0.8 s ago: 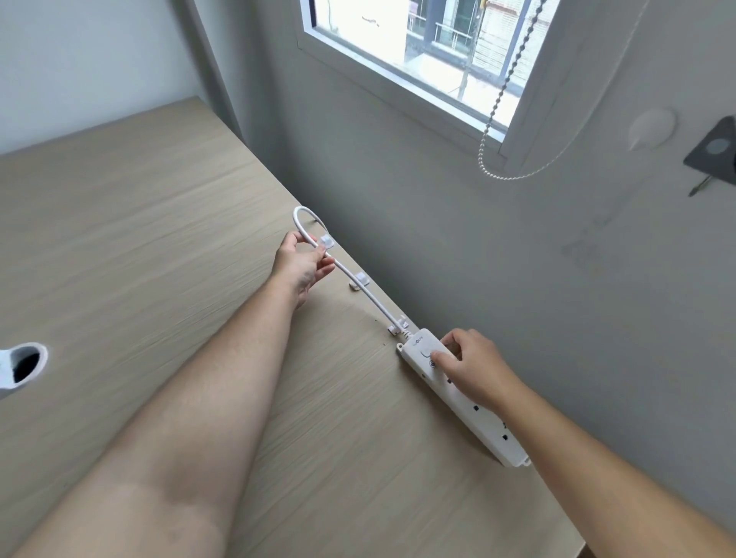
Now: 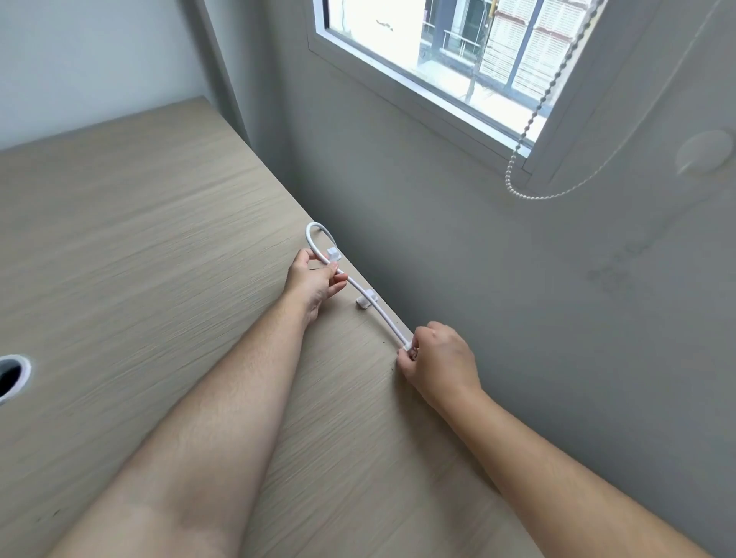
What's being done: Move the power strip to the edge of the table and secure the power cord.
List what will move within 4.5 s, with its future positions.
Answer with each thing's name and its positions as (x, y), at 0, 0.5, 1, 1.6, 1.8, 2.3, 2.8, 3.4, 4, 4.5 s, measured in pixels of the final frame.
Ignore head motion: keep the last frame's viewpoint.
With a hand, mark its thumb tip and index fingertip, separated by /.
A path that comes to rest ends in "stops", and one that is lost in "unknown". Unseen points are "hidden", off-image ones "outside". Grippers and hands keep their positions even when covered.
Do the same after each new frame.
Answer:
white power strip: (470, 419) (468, 414) (468, 414) (468, 414) (468, 414) (468, 414) (468, 414) (468, 414) (468, 414) (462, 394)
white power cord: (352, 281) (351, 288) (357, 289) (361, 289) (362, 288) (359, 283) (360, 282) (362, 282) (367, 290) (367, 290)
left hand: (334, 262)/(329, 258) (330, 261)/(327, 261) (337, 261)/(330, 260) (343, 260)/(336, 258) (343, 260)/(336, 258) (322, 239)/(321, 238) (320, 229)/(315, 230) (325, 232)/(314, 232) (340, 279)/(338, 278) (448, 423)/(428, 415)
right hand: (404, 343)/(418, 351) (363, 294)/(360, 293) (367, 293)/(365, 297) (367, 289)/(367, 292) (362, 294)/(367, 293) (335, 249)/(341, 256) (333, 251)/(343, 257) (327, 252)/(341, 255) (387, 267)/(382, 281) (496, 418)/(487, 409)

